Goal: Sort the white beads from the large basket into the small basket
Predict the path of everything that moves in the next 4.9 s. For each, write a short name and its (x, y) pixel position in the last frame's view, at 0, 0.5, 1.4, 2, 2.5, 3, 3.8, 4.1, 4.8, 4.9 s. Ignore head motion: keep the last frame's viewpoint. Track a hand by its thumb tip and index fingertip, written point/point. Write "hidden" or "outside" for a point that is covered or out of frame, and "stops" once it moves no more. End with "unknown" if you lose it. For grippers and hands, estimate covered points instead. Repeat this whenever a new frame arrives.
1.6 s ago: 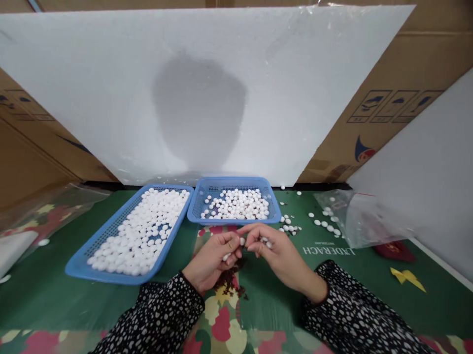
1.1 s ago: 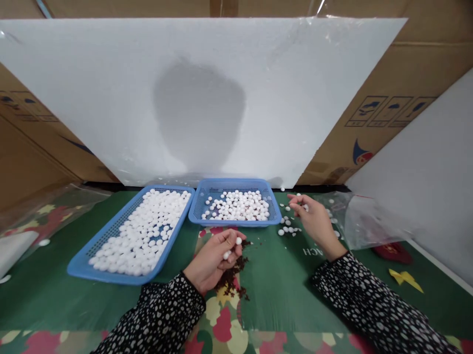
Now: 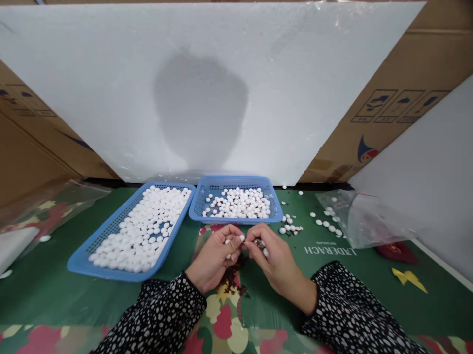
handful of white beads: (228, 254) (227, 243) (226, 250) (223, 243) (222, 241) (223, 233) hidden hidden (227, 239) (227, 239)
small bunch of capped white beads: (263, 248) (265, 252) (264, 212) hidden hidden hidden hidden hidden hidden hidden
left hand: (246, 234)/(240, 239) (248, 238)/(239, 245) (239, 232)/(243, 232) (233, 223)/(232, 231) (229, 221)/(228, 233) (228, 217)/(231, 236) (242, 233)/(239, 234) (242, 234)/(242, 235) (243, 237)/(239, 240) (244, 237)/(240, 240)
right hand: (249, 241)/(250, 248) (246, 244)/(238, 243) (267, 184)/(252, 199) (247, 234)/(246, 240) (234, 247)/(235, 242) (238, 233)/(238, 230) (248, 245)/(246, 248) (248, 240)/(248, 241) (247, 244)/(247, 246) (247, 244)/(247, 247)

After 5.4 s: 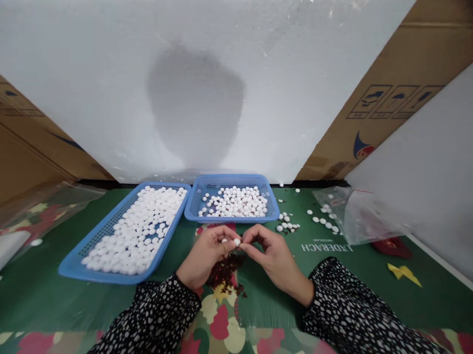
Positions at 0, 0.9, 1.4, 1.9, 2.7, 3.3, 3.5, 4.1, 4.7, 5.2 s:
handful of white beads: (224, 241) (224, 241) (222, 246) (220, 250) (219, 252) hidden hidden hidden hidden hidden
left hand: (242, 239)/(238, 243) (243, 241)/(239, 244) (243, 236)/(239, 243) (236, 231)/(235, 239) (237, 232)/(235, 234) (238, 235)/(237, 234) (240, 237)/(237, 239) (240, 236)/(237, 237) (240, 238)/(239, 240) (240, 235)/(236, 236)
right hand: (243, 244)/(245, 245) (241, 244)/(234, 241) (242, 243)/(234, 236) (244, 240)/(239, 236) (250, 242)/(246, 242) (249, 238)/(247, 242) (246, 240)/(244, 244) (246, 242)/(242, 245) (246, 242)/(245, 246) (244, 242)/(238, 231)

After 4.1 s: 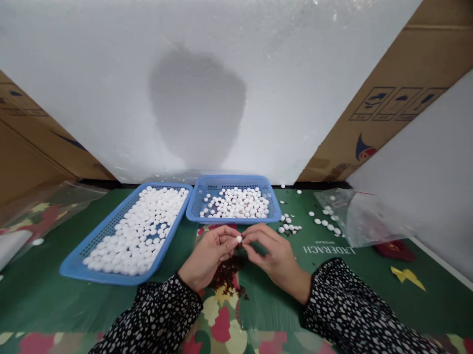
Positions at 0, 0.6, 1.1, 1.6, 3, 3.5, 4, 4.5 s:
right hand: (248, 243)/(244, 246) (248, 243)/(247, 247) (246, 243)/(240, 232) (248, 242)/(240, 240) (245, 241)/(241, 238) (242, 254)/(243, 257) (247, 240)/(245, 242) (243, 244)/(245, 246)

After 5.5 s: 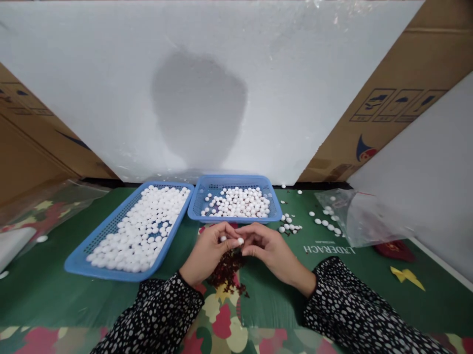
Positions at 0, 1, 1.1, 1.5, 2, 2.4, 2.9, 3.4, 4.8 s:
white bead: hidden (235, 237) (234, 237) (235, 238) (242, 245) (240, 243) hidden hidden hidden
left hand: (242, 238)/(238, 241) (239, 239)/(241, 236) (239, 239)/(241, 236) (241, 242)/(239, 237) (248, 248)/(239, 245) (246, 242)/(236, 244) (246, 241)/(236, 245) (168, 237)/(167, 227) (157, 209)/(155, 209)
right hand: (241, 246)/(237, 233) (252, 257)/(246, 257) (250, 258)/(246, 261) (250, 258)/(248, 262) (250, 240)/(245, 243) (246, 248)/(241, 241) (245, 246)/(239, 240) (244, 196)/(239, 194) (249, 256)/(244, 259)

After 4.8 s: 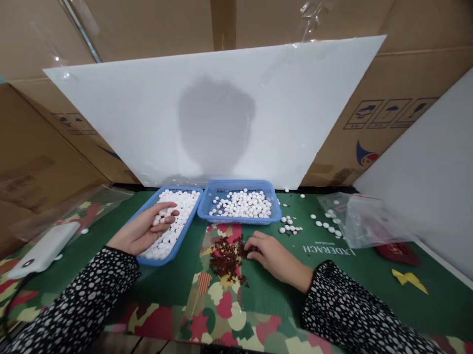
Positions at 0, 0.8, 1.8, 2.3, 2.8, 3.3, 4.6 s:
handful of white beads: (163, 215) (231, 239) (232, 240) (229, 234) (230, 238) (229, 232) (230, 231)
white bead: hidden hidden (244, 231) (245, 233) (264, 238) hidden (260, 238)
left hand: (174, 206)/(173, 206) (239, 225)/(246, 226) (245, 230)/(243, 234) (247, 232)/(241, 238) (239, 222)/(241, 234) (245, 232)/(242, 233) (244, 228)/(238, 235)
right hand: (251, 252)/(247, 254) (250, 235)/(252, 237) (248, 233)/(248, 235) (248, 233)/(253, 236) (254, 239)/(250, 237) (251, 235)/(251, 238) (246, 234)/(243, 234)

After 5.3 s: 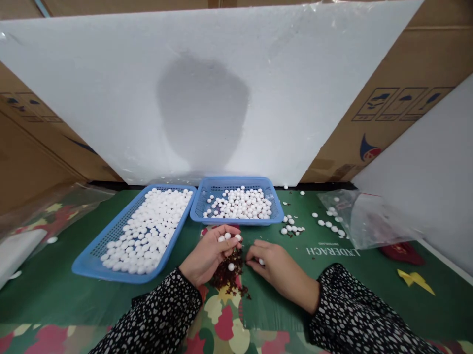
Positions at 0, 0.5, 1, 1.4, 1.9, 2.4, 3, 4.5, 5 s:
white bead: (262, 262) (266, 244) (261, 244) (258, 243) (259, 260) (254, 260) (271, 243) (255, 234) hidden
left hand: (242, 237)/(239, 235) (246, 240)/(241, 242) (247, 242)/(240, 245) (247, 237)/(240, 241) (236, 228)/(236, 231) (239, 228)/(238, 233) (244, 239)/(241, 242) (240, 226)/(234, 237) (232, 229)/(234, 230)
right hand: (251, 262)/(249, 266) (249, 243)/(249, 247) (247, 244)/(250, 247) (247, 241)/(241, 243) (245, 263)/(240, 261) (242, 261)/(236, 259) (254, 235)/(252, 238) (240, 232)/(235, 232) (245, 214)/(239, 216)

